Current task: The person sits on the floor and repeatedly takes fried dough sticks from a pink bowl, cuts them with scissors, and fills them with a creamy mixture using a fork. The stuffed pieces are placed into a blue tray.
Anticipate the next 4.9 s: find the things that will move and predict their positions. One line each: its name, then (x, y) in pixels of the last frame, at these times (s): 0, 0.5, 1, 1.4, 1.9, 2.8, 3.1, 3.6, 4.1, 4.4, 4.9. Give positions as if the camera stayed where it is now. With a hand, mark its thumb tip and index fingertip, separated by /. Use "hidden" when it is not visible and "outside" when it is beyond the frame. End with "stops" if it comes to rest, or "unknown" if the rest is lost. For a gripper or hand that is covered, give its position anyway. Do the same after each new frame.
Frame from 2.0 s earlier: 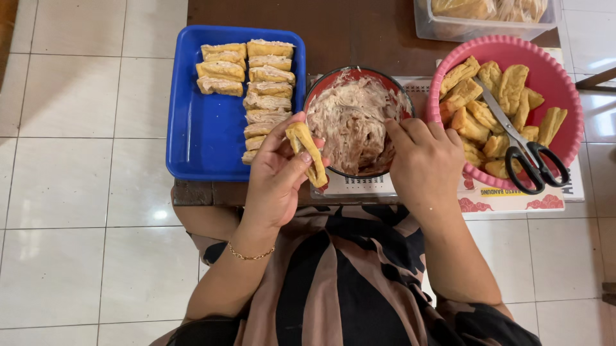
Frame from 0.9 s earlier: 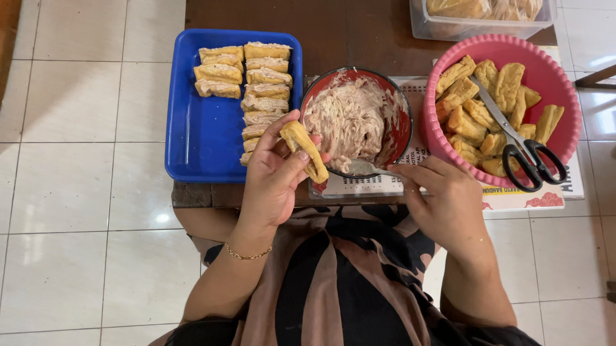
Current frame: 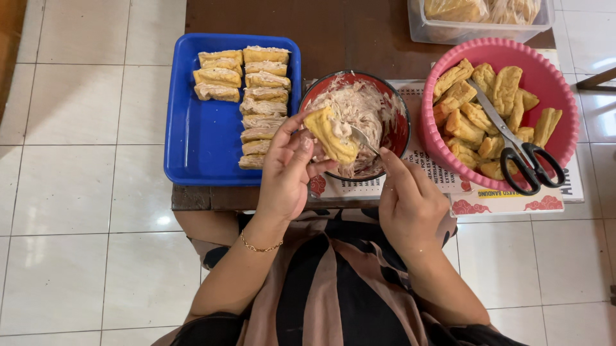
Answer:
metal fork: (371, 147) (379, 156) (363, 162) (364, 167) (382, 163) (402, 157) (393, 159) (378, 167) (393, 147) (396, 146) (396, 126)
fried dough stick: (331, 136) (292, 136) (303, 148) (307, 160) (306, 143) (323, 200) (320, 193) (300, 142) (214, 113) (215, 109) (216, 106)
left hand: (311, 141)/(308, 113) (282, 144)/(270, 120) (298, 161)/(273, 142) (310, 173)/(289, 151) (303, 154)/(290, 129) (329, 183)/(345, 177) (325, 179)/(335, 169) (295, 152)/(282, 132) (206, 121)/(196, 108) (200, 119)/(196, 97) (187, 103)/(189, 71)
right hand: (396, 167)/(382, 153) (415, 172)/(396, 162) (408, 181)/(390, 171) (410, 181)/(385, 171) (417, 181)/(403, 167) (433, 148)/(433, 156) (428, 151)/(416, 162) (409, 175)/(404, 173) (416, 163)/(415, 156) (419, 160)/(418, 154) (430, 147)/(419, 136)

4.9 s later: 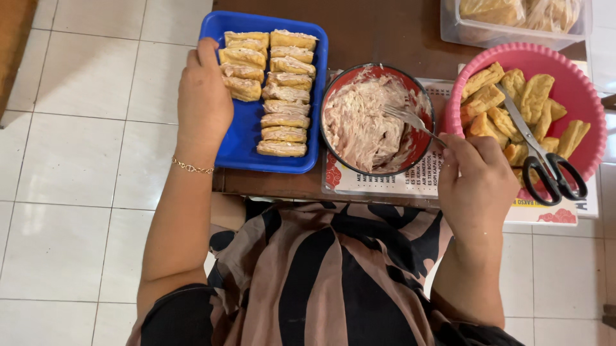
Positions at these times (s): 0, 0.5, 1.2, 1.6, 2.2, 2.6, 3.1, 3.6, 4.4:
metal fork: (421, 126) (422, 143) stops
black-handled scissors: (535, 149) (535, 149) (535, 149) (535, 149) (531, 154) (550, 171) (464, 166) (385, 205) (375, 214)
fried dough stick: (487, 131) (487, 131) (497, 128) (404, 168) (364, 145) (343, 127) (332, 119) (303, 111) (319, 134)
left hand: (212, 83)/(217, 50) (264, 101)/(252, 64) (347, 173)/(354, 162) (389, 170)/(392, 147) (361, 159)/(358, 135) (343, 145)/(334, 119) (330, 137)/(335, 108) (304, 131)/(307, 106) (327, 157)/(328, 127)
right hand: (457, 149)/(447, 137) (476, 146)/(455, 139) (492, 131)/(496, 118) (400, 197)/(397, 210) (539, 185)/(554, 173) (556, 208)/(588, 195) (446, 215)/(454, 187) (406, 253)/(389, 243) (381, 255)/(382, 246)

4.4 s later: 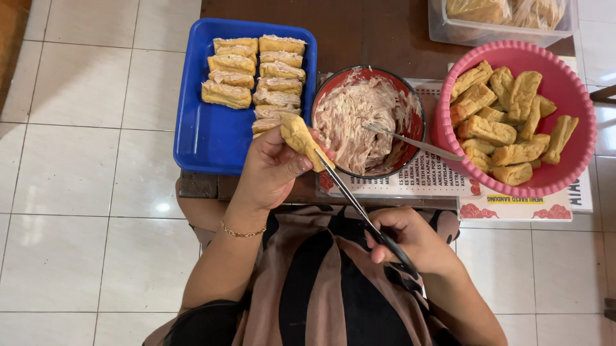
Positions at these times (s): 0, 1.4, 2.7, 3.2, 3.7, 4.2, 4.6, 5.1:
metal fork: (413, 141) (413, 141) (398, 138) (360, 169) (402, 156) (373, 150) (369, 172) (362, 170)
black-handled scissors: (366, 219) (516, 143) stops
fried dough stick: (306, 141) (322, 137) (304, 147) (307, 144) (313, 147) (334, 138) (317, 139) (311, 140)
left hand: (317, 163)/(317, 133) (325, 148)/(314, 101) (304, 157)/(296, 123) (308, 155)/(300, 119) (323, 159)/(307, 117) (328, 161)/(315, 123) (310, 155)/(307, 128) (312, 152)/(306, 126)
right hand: (373, 260)/(376, 250) (521, 168)/(541, 156) (422, 152)/(425, 158) (384, 181)/(379, 178) (421, 170)/(410, 159) (397, 174)/(390, 164) (405, 190)/(384, 186) (399, 190)/(379, 186)

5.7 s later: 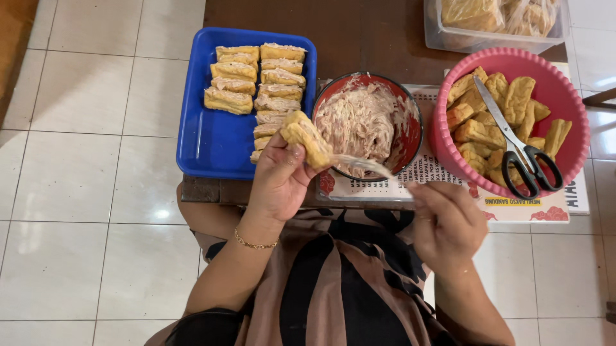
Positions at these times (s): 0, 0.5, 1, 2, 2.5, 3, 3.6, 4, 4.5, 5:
metal fork: (380, 170) (394, 169) (370, 159) (384, 183) (429, 139) (409, 143) (392, 146) (387, 145) (403, 150) (403, 150)
fried dough stick: (308, 140) (334, 190) (335, 159) (329, 170) (313, 166) (219, 129) (230, 115) stops
left hand: (302, 149)/(305, 129) (332, 180)/(343, 180) (329, 156)/(329, 138) (323, 153)/(341, 142) (309, 160)/(315, 139) (217, 131)/(204, 120) (219, 121)/(210, 93) (229, 122)/(209, 87) (329, 181)/(331, 172) (357, 206)/(364, 199)
right hand: (420, 189)/(411, 189) (449, 157)/(429, 166) (403, 176)/(391, 174) (423, 178)/(412, 181) (463, 147)/(460, 149) (440, 153)/(435, 151) (425, 154)/(416, 150) (416, 150)/(409, 147) (551, 133)/(541, 122) (530, 110)/(519, 102)

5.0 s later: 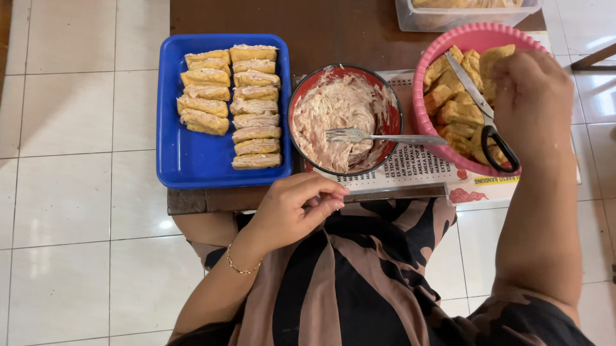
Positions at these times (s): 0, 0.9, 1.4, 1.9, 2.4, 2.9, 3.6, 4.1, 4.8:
black-handled scissors: (486, 115) (492, 120) (437, 203) (357, 211) (355, 213) (353, 219) (350, 220) (468, 152) (487, 124)
fried dough stick: (495, 67) (314, 148) (288, 135) (275, 136) (282, 140) (288, 146) (304, 158) (293, 146) (341, 163)
left hand: (341, 201)/(347, 194) (312, 151)/(301, 120) (292, 142)/(269, 104) (284, 144)/(256, 105) (286, 149)/(268, 112) (275, 144)/(274, 117) (295, 150)/(298, 125) (295, 151)/(285, 119) (345, 176)/(337, 126)
right hand: (510, 83)/(497, 76) (505, 151)/(521, 135) (432, 213)/(435, 195) (374, 246)/(374, 241) (363, 244)/(367, 239) (354, 250)/(360, 245) (349, 253)/(355, 249) (462, 180)/(475, 185) (342, 176)/(349, 159)

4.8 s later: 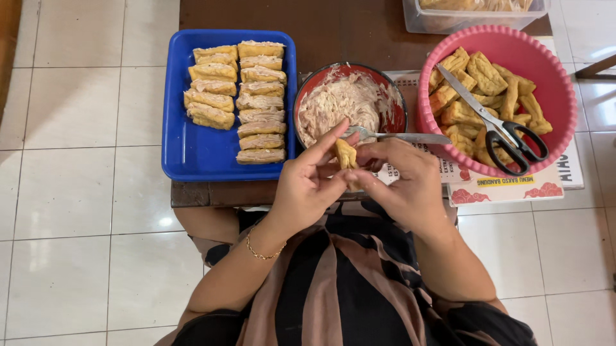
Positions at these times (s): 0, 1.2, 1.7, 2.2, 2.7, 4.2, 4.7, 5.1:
metal fork: (397, 136) (397, 136) (397, 136) (397, 136) (372, 135) (359, 144) (352, 155) (382, 148)
fried dough stick: (346, 158) (332, 154) (338, 150) (344, 155) (288, 136) (287, 150) (290, 149) (294, 150)
left hand: (349, 171)/(343, 121) (321, 146)/(331, 117) (328, 149)/(337, 125) (339, 166)/(353, 129) (290, 140)/(277, 100) (291, 152)/(272, 115) (293, 151)/(274, 116) (297, 153)/(278, 118)
right hand: (346, 171)/(354, 154) (340, 159)/(340, 138) (344, 159)/(349, 141) (356, 152)/(352, 150) (389, 136)/(391, 135) (376, 151)/(371, 147) (374, 163)/(368, 163) (406, 147)/(403, 160)

